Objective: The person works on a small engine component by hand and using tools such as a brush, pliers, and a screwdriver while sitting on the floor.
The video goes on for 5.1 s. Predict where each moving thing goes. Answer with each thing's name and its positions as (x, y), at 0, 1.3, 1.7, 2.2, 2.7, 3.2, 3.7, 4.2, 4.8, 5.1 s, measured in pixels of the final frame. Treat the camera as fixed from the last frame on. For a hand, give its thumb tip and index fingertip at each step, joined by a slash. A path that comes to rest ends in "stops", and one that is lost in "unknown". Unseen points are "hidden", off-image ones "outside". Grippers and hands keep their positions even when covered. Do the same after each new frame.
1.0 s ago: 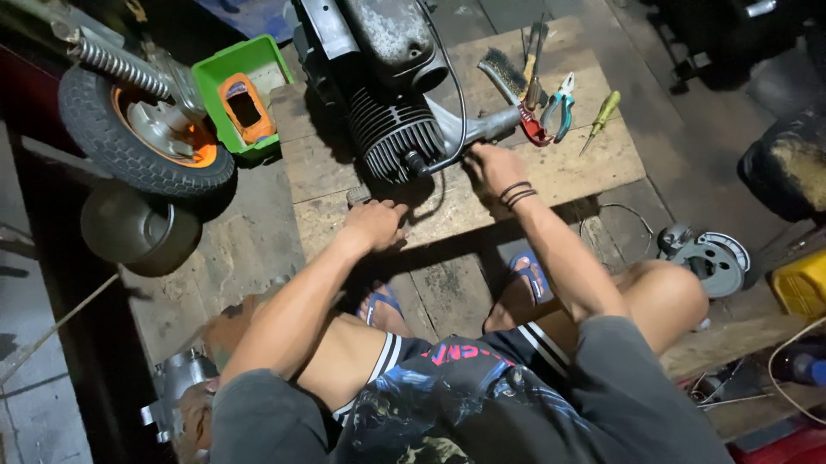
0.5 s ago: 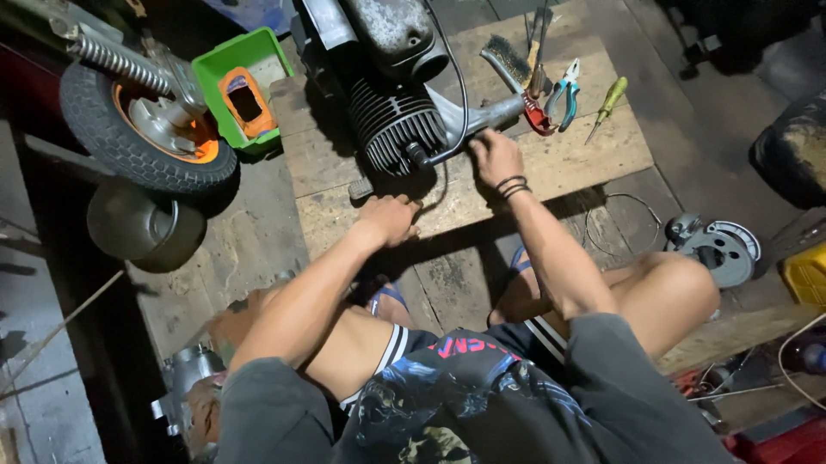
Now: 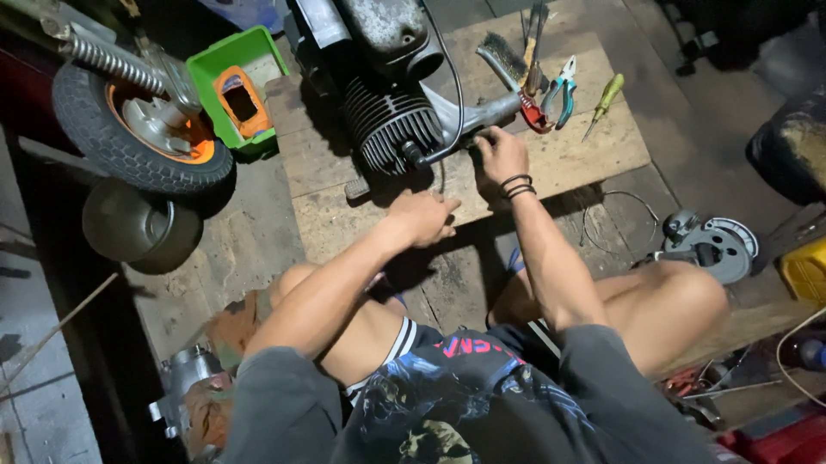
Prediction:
left hand: (454, 232)/(455, 206) (423, 219)/(422, 191) (428, 218)/(428, 192) (431, 219)/(429, 196) (431, 216)/(430, 192) (434, 214)/(434, 186) (421, 219)/(420, 194) (426, 213)/(424, 190) (440, 217)/(439, 193) (436, 219)/(434, 198)
right hand: (474, 144)/(478, 141) (477, 147)/(486, 148) (475, 146)/(480, 147) (473, 139)/(484, 142) (470, 142)/(478, 142) (473, 137)/(482, 141) (488, 140)/(497, 144) (475, 136)/(485, 138) (498, 143)/(506, 147) (479, 141)/(487, 142)

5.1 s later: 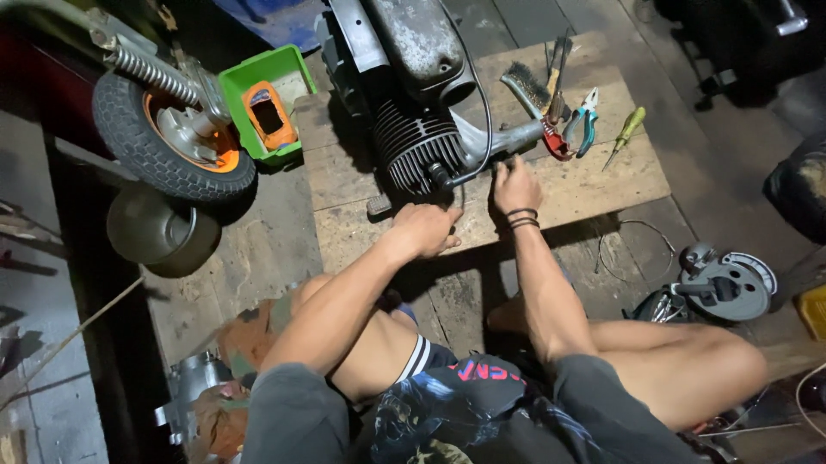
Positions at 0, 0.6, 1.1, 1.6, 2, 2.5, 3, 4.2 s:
left hand: (457, 241)/(455, 221) (454, 243)/(454, 220) (454, 240)/(453, 218) (455, 241)/(455, 217) (460, 240)/(461, 216) (459, 243)/(463, 218) (462, 243)/(464, 219) (472, 221)/(460, 220)
right hand: (501, 166)/(508, 167) (514, 162)/(523, 166) (496, 166)/(505, 166) (505, 164)/(514, 163) (502, 166)/(509, 164) (502, 165)/(511, 165) (475, 194)/(485, 180) (561, 130)/(567, 130)

